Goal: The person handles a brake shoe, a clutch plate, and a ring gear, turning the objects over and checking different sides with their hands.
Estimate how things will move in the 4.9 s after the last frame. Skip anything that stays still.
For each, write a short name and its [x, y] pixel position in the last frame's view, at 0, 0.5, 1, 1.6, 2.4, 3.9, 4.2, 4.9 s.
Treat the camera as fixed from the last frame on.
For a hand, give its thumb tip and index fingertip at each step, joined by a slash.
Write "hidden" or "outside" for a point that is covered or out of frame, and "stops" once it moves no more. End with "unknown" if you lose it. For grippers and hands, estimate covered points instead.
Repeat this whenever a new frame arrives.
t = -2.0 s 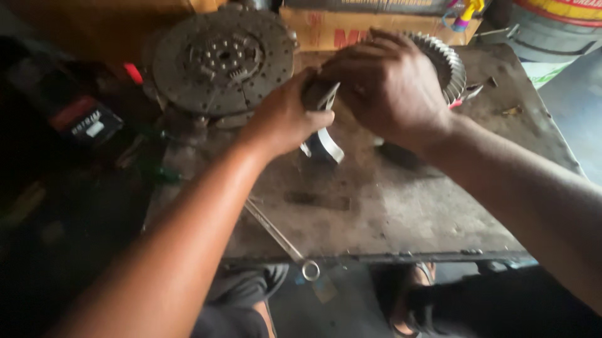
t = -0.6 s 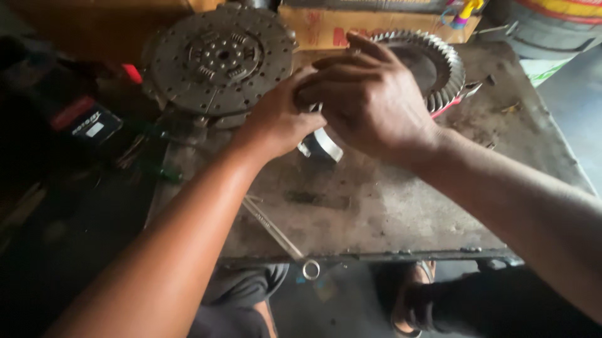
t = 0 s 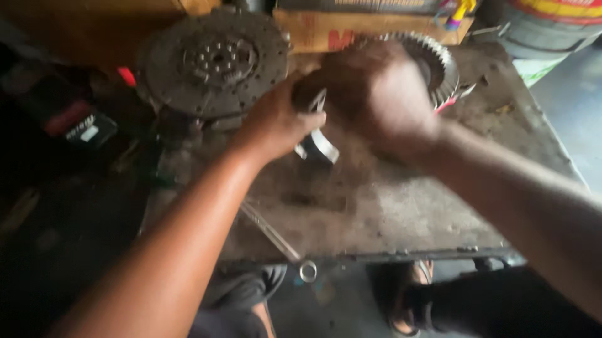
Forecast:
curved silver brake shoe: [311, 122] [312, 118] [310, 121] [312, 120] [311, 121] [316, 122] [316, 119] [326, 121]
left hand: [326, 111]/[317, 79] [328, 105]/[321, 64] [321, 112]/[314, 59] [323, 110]/[315, 65] [325, 113]/[315, 74] [327, 112]/[319, 82] [331, 110]/[315, 65] [327, 123]/[292, 67]
right hand: [332, 86]/[317, 74] [331, 85]/[306, 82] [323, 91]/[304, 99] [324, 91]/[306, 83] [326, 89]/[310, 75] [336, 101]/[318, 88] [335, 97]/[318, 79] [354, 95]/[339, 82]

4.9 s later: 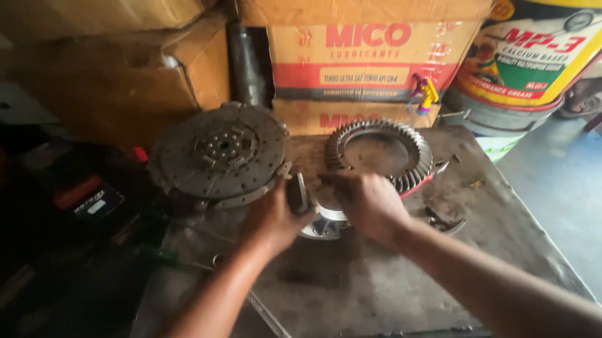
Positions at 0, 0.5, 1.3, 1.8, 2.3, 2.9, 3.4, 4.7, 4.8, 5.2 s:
curved silver brake shoe: [316, 212] [311, 215] [312, 220] [311, 222] [312, 219] [306, 220] stops
left hand: [317, 215]/[285, 167] [312, 225]/[291, 168] [309, 224]/[286, 182] [312, 227]/[286, 176] [309, 222]/[288, 179] [306, 222]/[284, 177] [307, 219]/[284, 178] [303, 224]/[282, 185] stops
right hand: [339, 191]/[326, 179] [327, 230]/[322, 194] [333, 217]/[332, 210] [322, 201]/[321, 193] [335, 208]/[327, 199] [309, 231]/[315, 194] [319, 249]/[315, 199] [325, 257]/[318, 202] [332, 253]/[321, 203] [327, 249]/[317, 200]

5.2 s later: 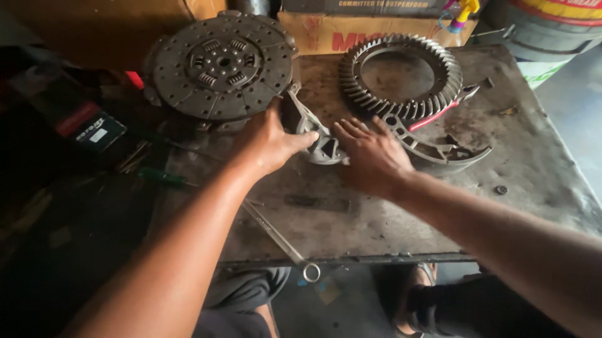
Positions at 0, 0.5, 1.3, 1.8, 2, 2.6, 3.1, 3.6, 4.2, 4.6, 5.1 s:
right hand: [336, 167]/[328, 113] [321, 165]/[318, 118] [325, 166]/[326, 119] [330, 167]/[322, 114] [330, 165]/[327, 117] [328, 173]/[329, 119] [329, 168]/[326, 121] [339, 172]/[329, 117] [316, 174]/[318, 121] [313, 174]/[321, 123] [328, 177]/[321, 115]

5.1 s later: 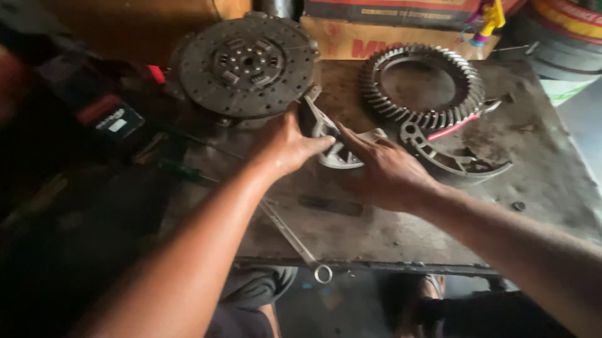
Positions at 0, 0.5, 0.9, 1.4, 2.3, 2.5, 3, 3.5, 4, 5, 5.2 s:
curved silver brake shoe: [332, 143] [327, 144] [326, 146] [327, 145] [326, 142] [326, 144] [327, 146] [321, 149] [326, 145] stops
left hand: [331, 139]/[307, 95] [332, 143]/[304, 104] [330, 141]/[307, 103] [328, 148]/[297, 101] [330, 143]/[299, 102] [331, 142]/[302, 96] [326, 145]/[300, 101] [324, 146]/[297, 107] [327, 146]/[296, 102] stops
right hand: [346, 180]/[343, 119] [331, 168]/[328, 112] [324, 169]/[329, 109] [342, 136]/[334, 117] [333, 134]/[325, 115] [328, 162]/[338, 123] [326, 169]/[341, 129] [317, 170]/[339, 122] [325, 187]/[341, 121] [338, 178]/[335, 129] [336, 177]/[341, 126]

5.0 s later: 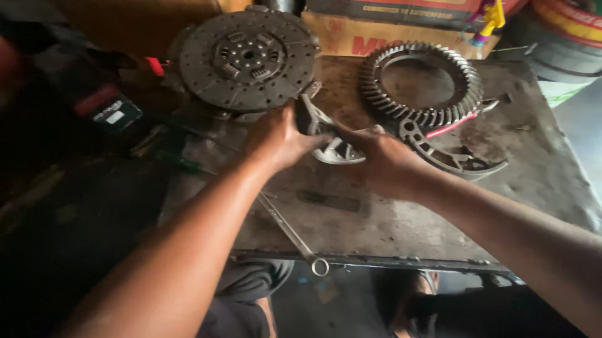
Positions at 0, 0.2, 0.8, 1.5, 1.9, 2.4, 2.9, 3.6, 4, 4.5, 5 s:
left hand: [330, 140]/[297, 97] [331, 137]/[300, 96] [330, 136]/[298, 94] [327, 136]/[303, 88] [326, 137]/[305, 98] [326, 140]/[299, 104] [336, 135]/[305, 91] [337, 134]/[305, 106] [333, 137]/[298, 101] [333, 135]/[302, 101] [334, 134]/[298, 96]
right hand: [342, 172]/[339, 123] [340, 171]/[346, 120] [329, 173]/[342, 123] [334, 147]/[335, 118] [330, 155]/[338, 125] [328, 163]/[337, 113] [352, 180]/[352, 124] [334, 166]/[334, 124] [339, 183]/[341, 125] [354, 183]/[346, 121] [337, 176]/[347, 112]

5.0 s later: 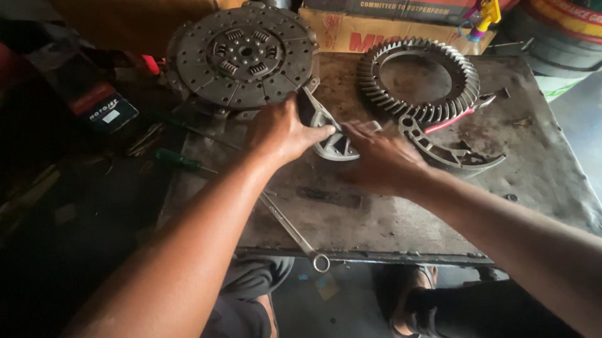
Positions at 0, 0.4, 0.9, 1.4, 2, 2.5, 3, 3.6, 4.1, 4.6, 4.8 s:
left hand: [329, 131]/[293, 93] [330, 131]/[294, 95] [328, 132]/[297, 101] [327, 128]/[298, 96] [330, 132]/[301, 103] [331, 130]/[300, 98] [329, 132]/[298, 104] [329, 131]/[300, 100] [330, 129]/[303, 101] [331, 129]/[299, 97] [332, 129]/[304, 99]
right hand: [333, 174]/[342, 109] [340, 173]/[349, 115] [323, 161]/[329, 107] [321, 170]/[335, 114] [333, 176]/[351, 116] [323, 164]/[342, 116] [330, 142]/[333, 112] [335, 169]/[350, 116] [324, 150]/[336, 119] [324, 163]/[342, 123] [340, 176]/[351, 117]

